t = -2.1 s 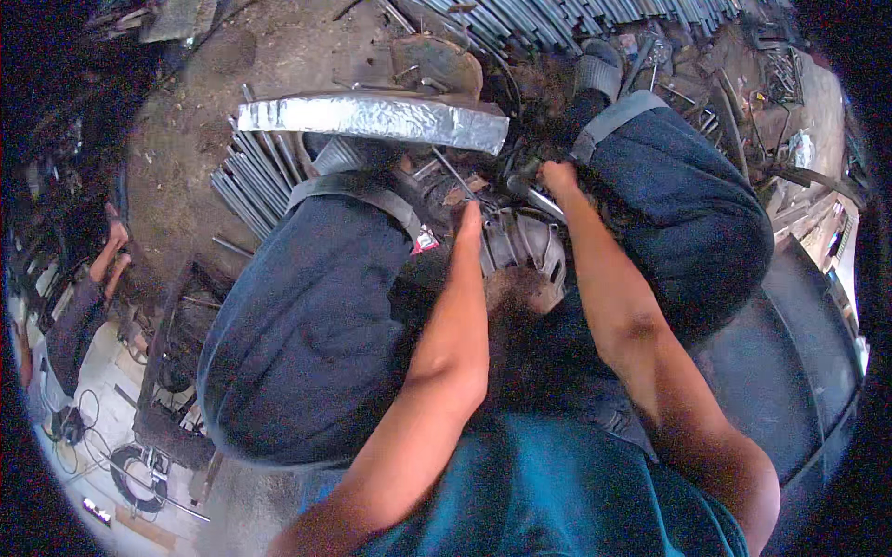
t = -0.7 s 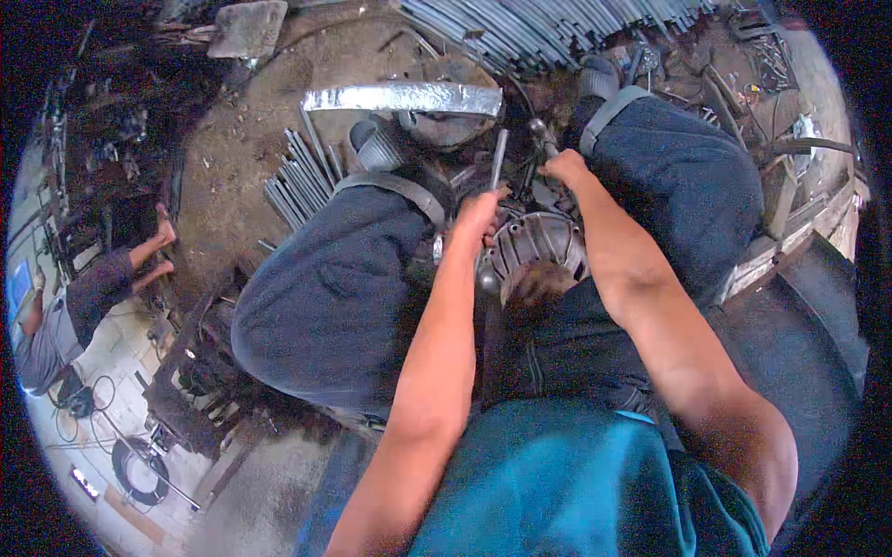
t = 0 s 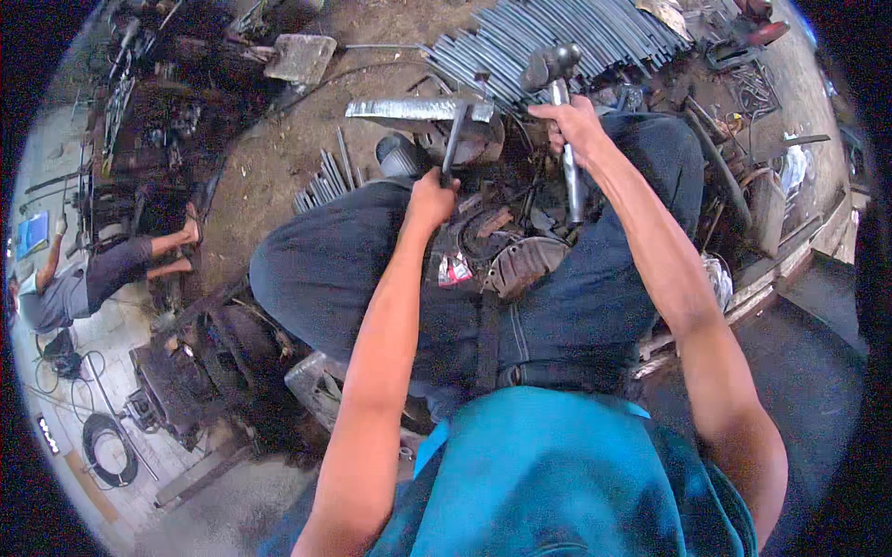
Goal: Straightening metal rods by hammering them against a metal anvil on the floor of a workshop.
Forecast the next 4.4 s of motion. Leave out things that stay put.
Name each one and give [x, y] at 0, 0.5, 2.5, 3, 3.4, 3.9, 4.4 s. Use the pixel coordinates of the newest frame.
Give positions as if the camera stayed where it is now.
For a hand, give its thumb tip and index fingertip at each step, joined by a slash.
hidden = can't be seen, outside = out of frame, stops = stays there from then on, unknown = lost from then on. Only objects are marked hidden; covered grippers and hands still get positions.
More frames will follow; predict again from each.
ball-peen hammer with steel handle: [562, 111] [538, 117] outside [531, 111] [522, 98] [509, 78] [524, 30]
grey metal rod: [443, 184] [452, 186] [458, 190] [462, 188] [461, 190] [462, 184] [475, 182]
left hand: [457, 176]/[444, 180] [462, 170]/[455, 186] [468, 162]/[469, 190] [465, 164]/[466, 185] [469, 166]/[470, 195] [465, 163]/[469, 194] [472, 158]/[479, 183]
right hand: [535, 104]/[553, 112] [513, 115]/[531, 131] outside [511, 120]/[529, 120] unknown

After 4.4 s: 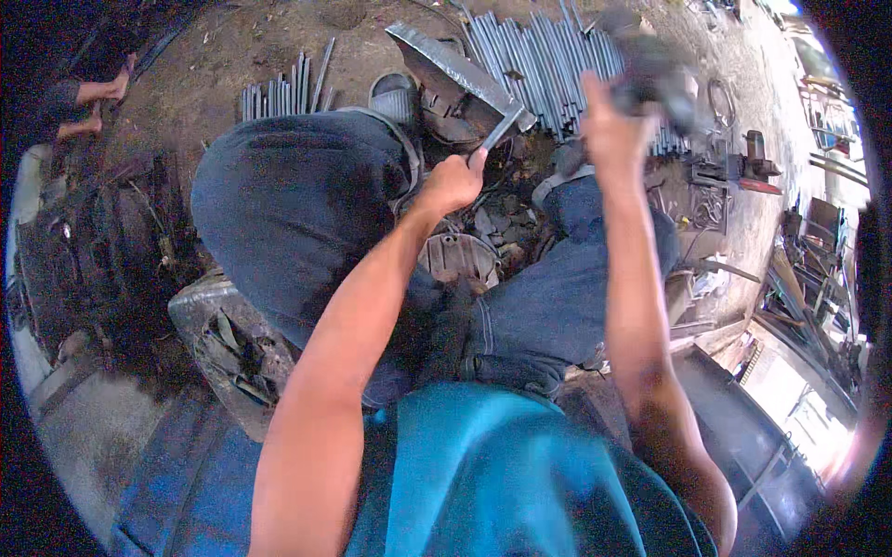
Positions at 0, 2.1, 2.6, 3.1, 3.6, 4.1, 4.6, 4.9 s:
ball-peen hammer with steel handle: [637, 97] hidden [606, 65] [538, 149] [715, 92] [544, 141] [551, 138] [556, 137]
grey metal rod: [463, 170] [446, 175] [453, 172] [446, 167] [454, 172] [445, 180] stops
left hand: [477, 148]/[463, 171] [461, 152]/[452, 190] [469, 151]/[458, 189] [474, 154]/[462, 192] [469, 150]/[468, 180] [458, 154]/[444, 184] [467, 149]/[451, 189] [467, 157]/[451, 180]

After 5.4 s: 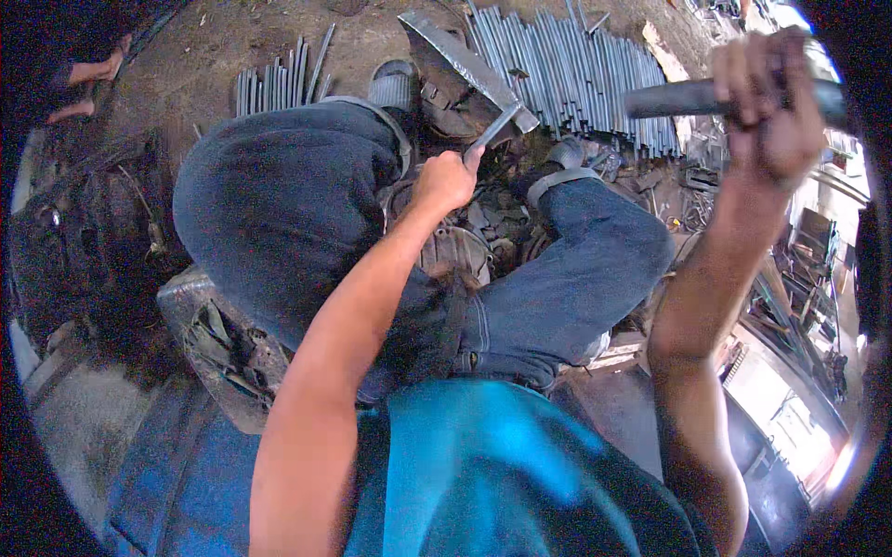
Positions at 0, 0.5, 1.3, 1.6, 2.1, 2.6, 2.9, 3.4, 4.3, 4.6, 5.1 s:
ball-peen hammer with steel handle: [760, 97] [676, 89] [559, 134] [578, 154] [562, 151] [675, 73] [704, 56] [551, 123] [568, 4] outside outside
grey metal rod: [454, 168] [444, 161] [450, 161] [440, 162] [424, 147] [399, 101] [392, 65] [368, 87] [370, 92] [368, 95] [375, 93]
left hand: [475, 150]/[452, 174] [476, 139]/[452, 172] [470, 143]/[446, 163] [471, 145]/[443, 164] [460, 139]/[426, 152] [438, 96]/[407, 104] [425, 56]/[396, 71] [409, 88]/[380, 92] [411, 80]/[383, 93] [412, 81]/[382, 97] [415, 84]/[382, 102]
right hand: [749, 38]/[744, 70] [651, 62]/[664, 80] [532, 120]/[549, 129] [548, 141]/[565, 149] [535, 138]/[549, 144] [643, 41]/[652, 59] [670, 10]/[680, 31] [522, 116]/[538, 124] outside/[540, 6] outside outside

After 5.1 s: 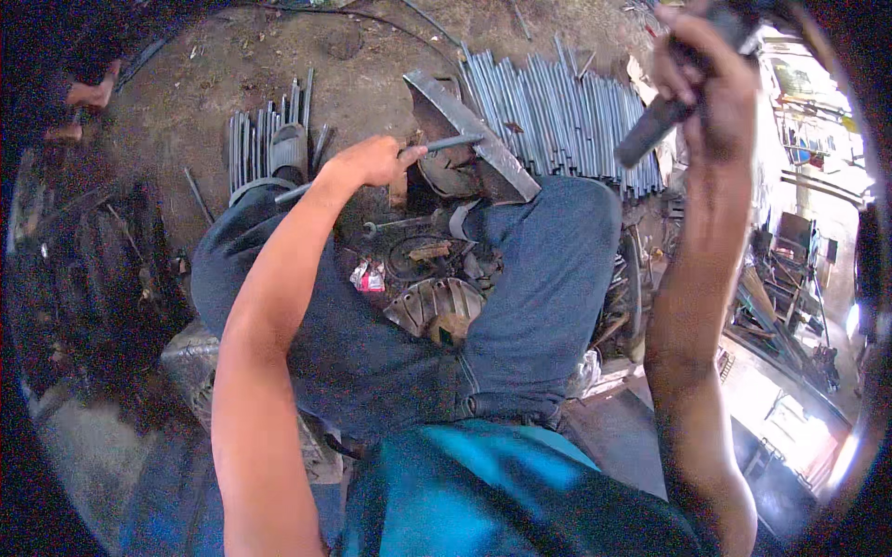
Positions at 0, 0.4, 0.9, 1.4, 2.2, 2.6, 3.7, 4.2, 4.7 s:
ball-peen hammer with steel handle: [701, 72] [513, 162] [674, 82] [639, 61] [710, 75] [519, 157] [691, 110] [549, 121] [506, 175]
left hand: [422, 154]/[386, 168] [418, 150]/[383, 161] [418, 154]/[393, 161] [426, 146]/[392, 160] [428, 159]/[395, 170] [435, 172]/[402, 180] [418, 156]/[397, 169] [432, 161]/[408, 167] [430, 169]/[403, 171]
right hand: [658, 23]/[652, 36] [488, 163]/[500, 164] [610, 52]/[624, 67] [614, 31]/[622, 43] [689, 28]/[681, 28] [496, 152]/[509, 159] [671, 74]/[671, 78] [524, 109]/[529, 118] [495, 162]/[508, 162]

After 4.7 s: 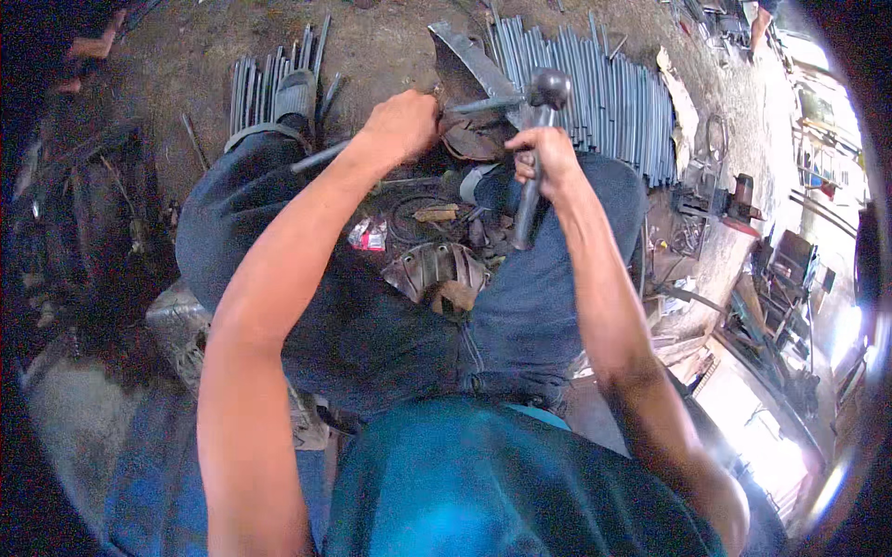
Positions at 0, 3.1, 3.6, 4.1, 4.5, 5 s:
ball-peen hammer with steel handle: [538, 142] [661, 64] [525, 138] [739, 104] [620, 66] [536, 127]
grey metal rod: [407, 125] [400, 121] [393, 128] [388, 120] [387, 114] [401, 116]
left hand: [454, 126]/[422, 126] [451, 117]/[421, 119] [444, 121]/[422, 120] [415, 118]/[408, 110] [433, 106]/[416, 102] [428, 115]/[419, 110]
right hand: [529, 127]/[542, 129] [642, 25]/[659, 42] [515, 138]/[527, 137] [766, 66]/[747, 58] [607, 29]/[622, 35] [528, 113]/[539, 113]

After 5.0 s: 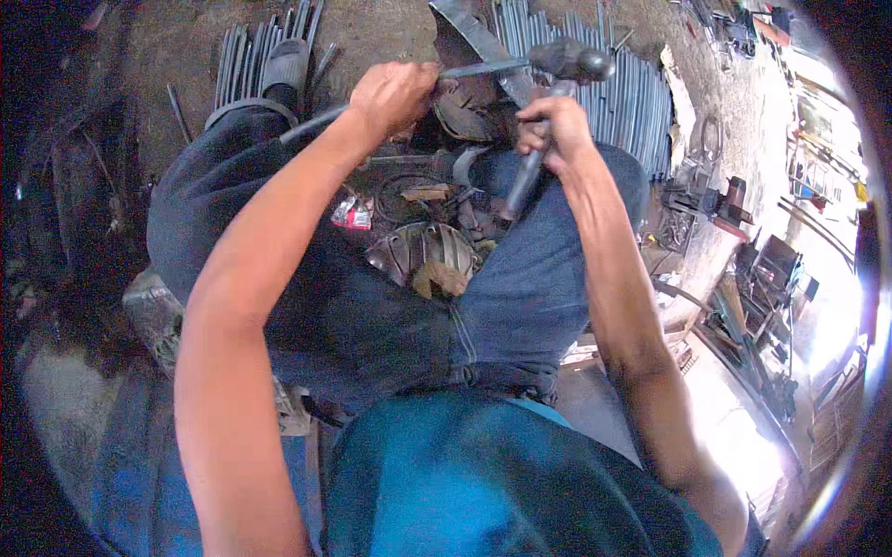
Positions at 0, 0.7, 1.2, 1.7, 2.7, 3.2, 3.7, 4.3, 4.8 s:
ball-peen hammer with steel handle: [549, 111] [531, 115] [701, 91] [526, 144] [518, 132] [524, 129] [516, 130] [523, 131] [535, 135]
grey metal rod: [403, 88] [375, 102] [391, 78] [478, 159] [590, 251] [597, 313] [597, 338] [553, 285] [429, 142]
left hand: [432, 89]/[423, 83] [414, 90]/[402, 78] [436, 79]/[400, 83] [528, 173]/[440, 177] [608, 278]/[554, 284] [613, 331]/[570, 329] [616, 361]/[572, 340] [580, 290]/[554, 264] [450, 143]/[426, 132]
right hand: [542, 97]/[554, 98] [523, 102]/[536, 103] [665, 67]/[663, 71] [513, 140]/[518, 143] [494, 140]/[493, 149] [499, 139]/[499, 147] [493, 133]/[495, 142] [507, 131]/[506, 141] [529, 138]/[528, 145]

